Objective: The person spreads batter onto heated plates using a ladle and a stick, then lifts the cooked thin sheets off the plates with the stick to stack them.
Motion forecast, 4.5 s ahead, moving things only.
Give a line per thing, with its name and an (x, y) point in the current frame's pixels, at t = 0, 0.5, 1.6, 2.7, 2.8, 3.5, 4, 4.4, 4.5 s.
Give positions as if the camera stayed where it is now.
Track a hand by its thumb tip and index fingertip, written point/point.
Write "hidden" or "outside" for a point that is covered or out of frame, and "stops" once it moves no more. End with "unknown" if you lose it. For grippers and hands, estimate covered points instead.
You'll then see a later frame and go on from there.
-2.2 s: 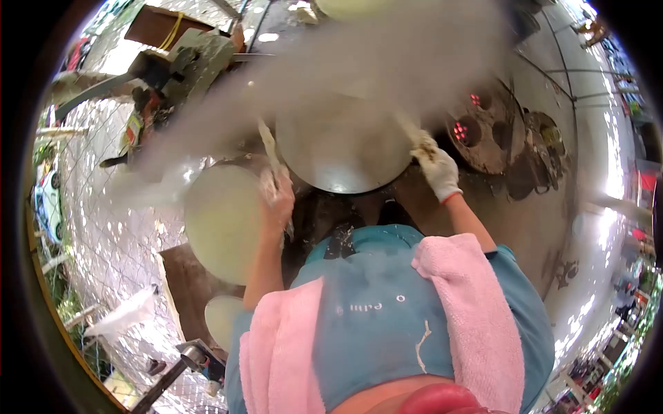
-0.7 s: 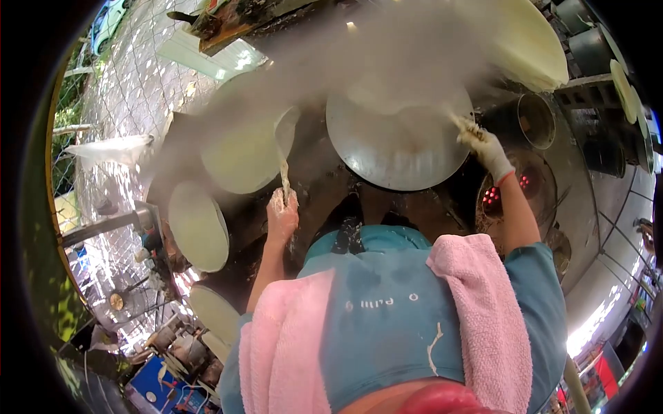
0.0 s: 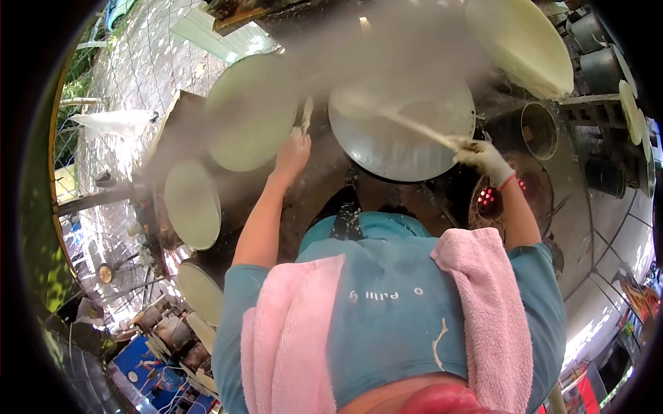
batter-coated metal ladle: (307, 114) (323, 177) (245, 188) (271, 209) (271, 208) (314, 177) (401, 129) (381, 150) (370, 137)
long flat wooden stick: (420, 127) (405, 161) (409, 187) hidden hidden (452, 188) (419, 206) (394, 191) (385, 191)
left hand: (305, 143)/(302, 136) (309, 197)/(304, 197) (256, 210)/(257, 211) (287, 243)/(287, 242) (286, 240)/(286, 239) (325, 207)/(321, 212) (406, 131)/(402, 135) (387, 149)/(386, 154) (355, 148)/(363, 147)
right hand: (457, 154)/(451, 142) (446, 198)/(442, 189) (404, 194)/(407, 197) (466, 122)/(477, 113) (453, 145)/(464, 129) (455, 210)/(453, 202) (421, 217)/(416, 218) (386, 208)/(386, 201) (404, 215)/(404, 204)

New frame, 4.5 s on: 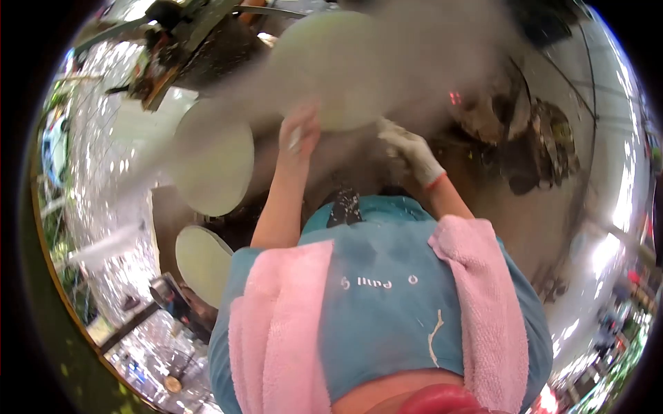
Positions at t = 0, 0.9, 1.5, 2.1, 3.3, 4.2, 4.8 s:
batter-coated metal ladle: (311, 91) (271, 359) (358, 393) (371, 402) (414, 395) (439, 359) (449, 363)
long flat wooden stick: (361, 136) (322, 169) (255, 334) (234, 350) hidden (363, 392) (408, 350)
thin round cooked sheet: hidden (223, 365) (223, 365) (273, 370) (297, 405) (299, 389) (299, 389)
left hand: (305, 107)/(312, 103) (280, 356)/(286, 353) (365, 393)/(361, 388) (382, 403)/(373, 402) (414, 393)/(411, 392) (447, 357)/(449, 353) (446, 327)/(449, 321)
right hand: (387, 137)/(383, 131) (375, 180)/(371, 167) (266, 340)/(259, 333) (245, 349)/(238, 346) (308, 413)/outside (357, 391)/(349, 393) (413, 346)/(403, 345)

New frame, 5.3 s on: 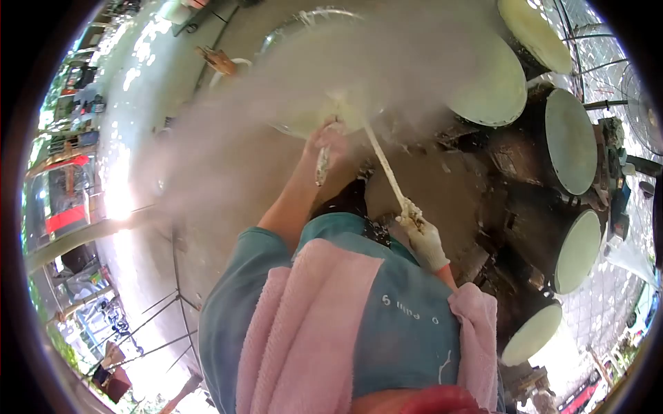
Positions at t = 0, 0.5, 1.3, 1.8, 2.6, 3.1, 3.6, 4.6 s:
batter-coated metal ladle: (334, 119) (256, 25) (597, 103) (596, 157) (575, 87) (557, 101) (547, 111) (561, 105)
long flat wooden stick: (386, 169) (464, 126) (574, 198) (588, 183) (596, 178) (594, 170) (591, 156) (596, 160)
left hand: (327, 120)/(328, 124) (239, 18)/(257, 21) (596, 103)/(594, 109) (597, 162)/(592, 161) (575, 108)/(571, 108) (559, 120)/(553, 117) (548, 133)/(543, 129) (558, 115)/(550, 111)
right hand: (405, 221)/(404, 212) (447, 195)/(454, 182) (550, 228)/(554, 224) (578, 198)/(574, 204) (591, 186)/(589, 185) (593, 182)/(589, 181) (595, 178)/(590, 173) (599, 175)/(594, 167)

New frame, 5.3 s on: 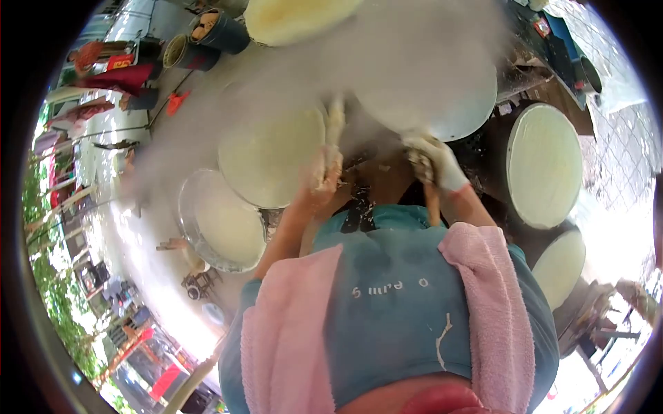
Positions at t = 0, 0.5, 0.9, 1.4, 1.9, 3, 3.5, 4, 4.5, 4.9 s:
batter-coated metal ladle: (336, 124) (290, 158) (322, 161) (348, 165) (340, 162) (427, 61) (418, 94) (376, 62) (431, 112) (375, 235)
long flat wooden stick: (414, 145) (415, 157) (459, 144) (462, 145) hidden (493, 131) (450, 131) (438, 129) (550, 229) (494, 144)
left hand: (335, 166)/(337, 155) (296, 196)/(296, 182) (332, 191)/(332, 184) (359, 191)/(355, 190) (345, 204)/(346, 205) (428, 62)/(425, 69) (424, 99)/(425, 103) (357, 68)/(373, 78) (403, 110)/(414, 122) (390, 252)/(396, 244)
right hand: (415, 140)/(411, 143) (411, 145)/(406, 154) (456, 146)/(458, 151) (476, 161)/(475, 150) (487, 70)/(491, 60) (498, 160)/(495, 151) (446, 162)/(445, 155) (450, 190)/(457, 181) (514, 267)/(524, 261) (510, 209)/(515, 191)

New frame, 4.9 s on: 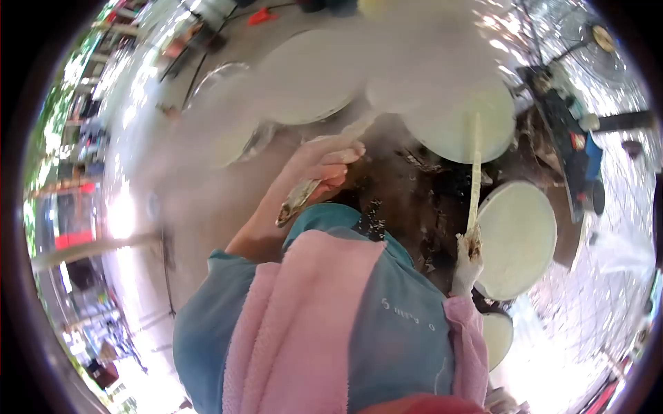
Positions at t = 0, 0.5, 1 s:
batter-coated metal ladle: (350, 132) (204, 150) (176, 137)
long flat wooden stick: (476, 181) (336, 109) hidden
left hand: (352, 150)/(359, 154) (204, 156)/(212, 157) (177, 141)/(182, 141)
right hand: (462, 241)/(474, 231) (354, 174)/(369, 158) unknown

